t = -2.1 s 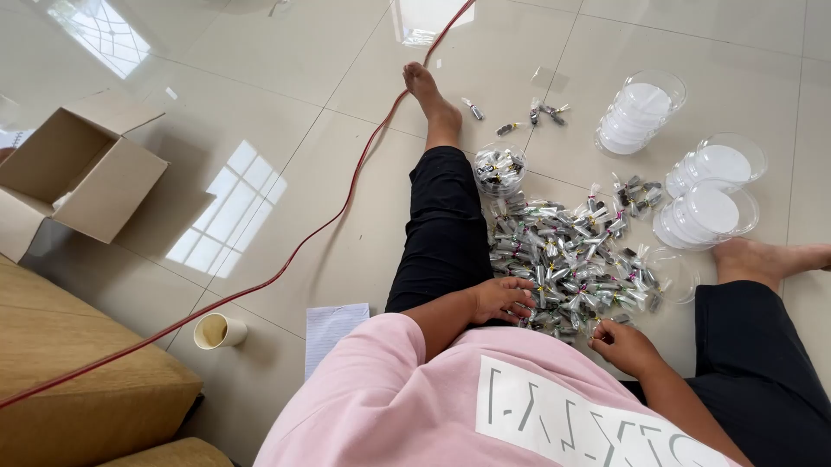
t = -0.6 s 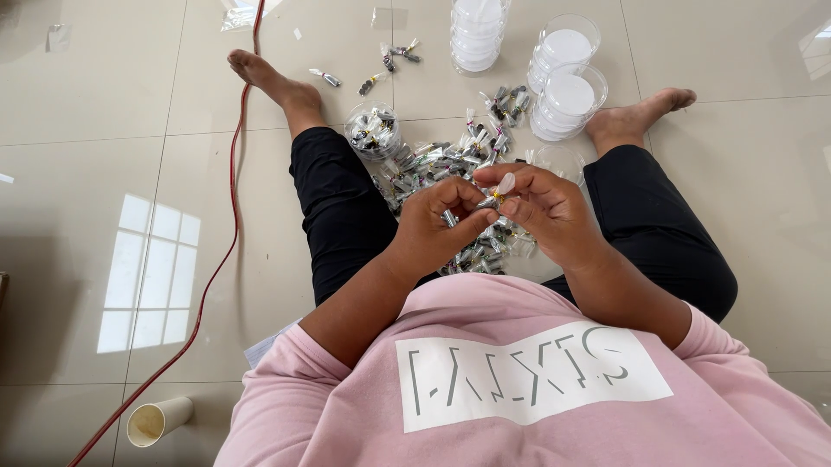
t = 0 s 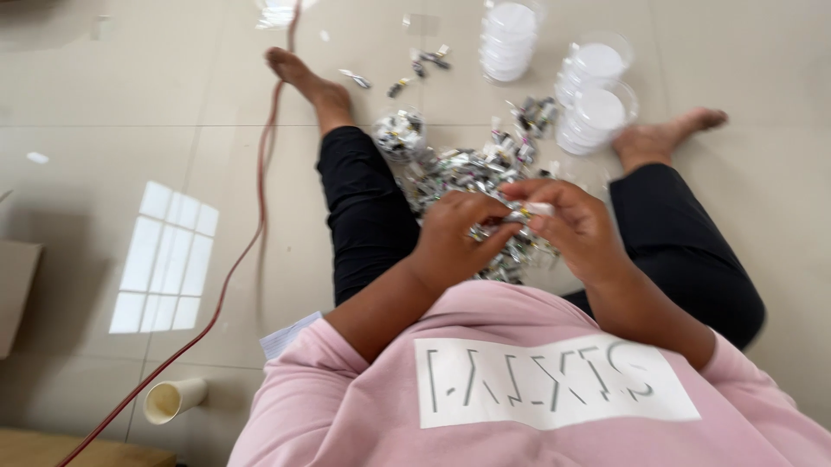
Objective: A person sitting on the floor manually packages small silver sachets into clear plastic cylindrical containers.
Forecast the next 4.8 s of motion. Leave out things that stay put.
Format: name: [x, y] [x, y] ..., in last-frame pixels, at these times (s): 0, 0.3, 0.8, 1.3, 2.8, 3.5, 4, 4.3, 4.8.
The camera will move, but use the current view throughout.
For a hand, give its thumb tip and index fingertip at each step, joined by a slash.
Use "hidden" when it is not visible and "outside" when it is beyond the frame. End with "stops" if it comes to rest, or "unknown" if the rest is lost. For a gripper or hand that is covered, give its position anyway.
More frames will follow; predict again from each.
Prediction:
small silver sachet with yellow tie: [525, 211] [522, 220] [518, 225] [512, 221] stops
left hand: [517, 227]/[508, 212] [515, 229]/[507, 219] [512, 245]/[507, 236] [508, 237]/[507, 225] [503, 223]/[506, 206] [509, 235]/[508, 219] [501, 228]/[506, 217] [500, 232]/[504, 220] [505, 244]/[507, 238]
right hand: [529, 221]/[529, 210] [521, 228]/[523, 221] [517, 231]/[524, 228] [521, 221]/[518, 218] [519, 214]/[514, 220] [517, 221]/[520, 220] [518, 224]/[517, 214] [514, 223]/[514, 216] [506, 220]/[506, 206]

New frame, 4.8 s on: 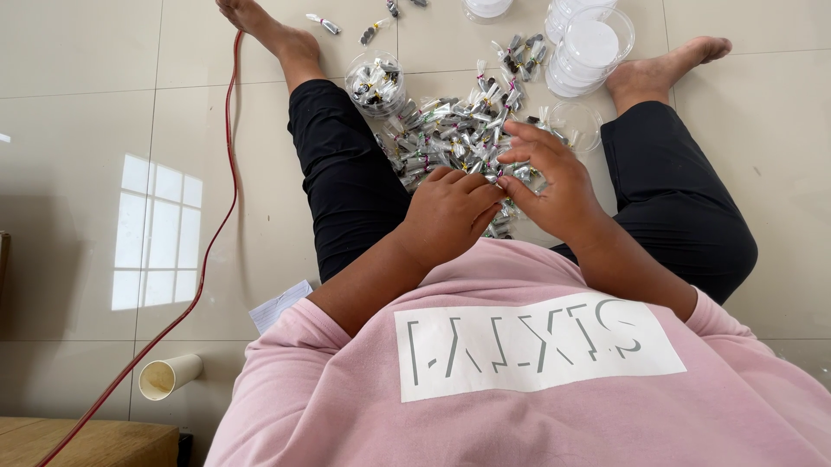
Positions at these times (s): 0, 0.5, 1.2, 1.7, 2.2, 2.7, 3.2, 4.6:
small silver sachet with yellow tie: [501, 174] [498, 173] [496, 176] [493, 172] [493, 175] [491, 198] [480, 200] [461, 214]
left hand: [499, 203]/[501, 197] [490, 185]/[497, 175] [491, 186]/[497, 175] [487, 187]/[489, 173] [493, 196]/[492, 178] [488, 218]/[488, 202] [480, 220]/[479, 205] [465, 211]/[464, 215]
right hand: [499, 177]/[499, 161] [502, 183]/[507, 171] [502, 179]/[508, 179] [502, 173]/[504, 170] [499, 183]/[500, 173] [501, 203]/[503, 208] [489, 207]/[487, 209] [463, 211]/[464, 213]

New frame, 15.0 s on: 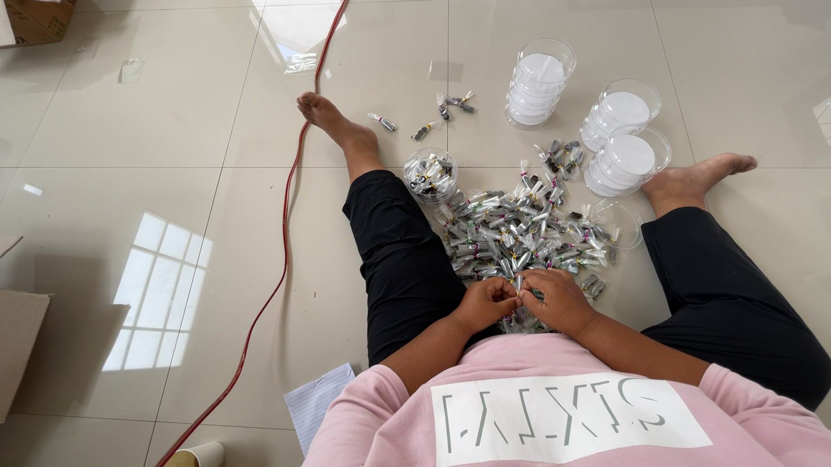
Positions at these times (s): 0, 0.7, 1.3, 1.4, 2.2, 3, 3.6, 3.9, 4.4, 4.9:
left hand: [517, 303]/[515, 297] [516, 301]/[514, 295] [517, 305]/[516, 298] [516, 304]/[516, 297] [508, 290]/[505, 294] [498, 283]/[501, 282] [503, 283]/[501, 280] [507, 288]/[510, 284] [515, 296]/[516, 294] [515, 301]/[513, 299]
right hand: [519, 292]/[526, 298] [523, 295]/[527, 299] [526, 297]/[528, 304] [525, 297]/[525, 304] [522, 296]/[520, 296] [516, 299]/[503, 282] [520, 299]/[508, 282] [523, 292]/[514, 284] [522, 295]/[518, 288] [521, 305]/[517, 294]

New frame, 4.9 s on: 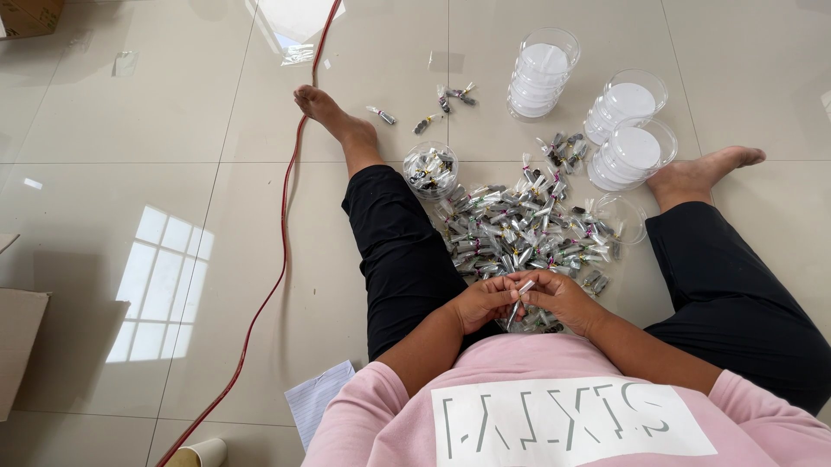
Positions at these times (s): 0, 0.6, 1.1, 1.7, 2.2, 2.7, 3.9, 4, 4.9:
small silver sachet with yellow tie: [519, 297] [521, 289] [522, 280] [502, 264] [411, 169] hidden hidden hidden hidden
left hand: [517, 294]/[515, 292] [517, 286]/[514, 305] [520, 292]/[518, 293] [502, 262]/[497, 266] [423, 169]/[405, 171] [420, 150]/[401, 128] [412, 156]/[389, 119] [398, 154]/[368, 118] [378, 164]/[349, 146]
right hand: [522, 299]/[518, 288] [526, 288]/[522, 284] [529, 279]/[527, 277] [539, 266]/[534, 264] [543, 271]/[535, 269] [546, 272]/[537, 271] [553, 255]/[545, 250] [559, 241]/[551, 234] [551, 177]/[556, 167]

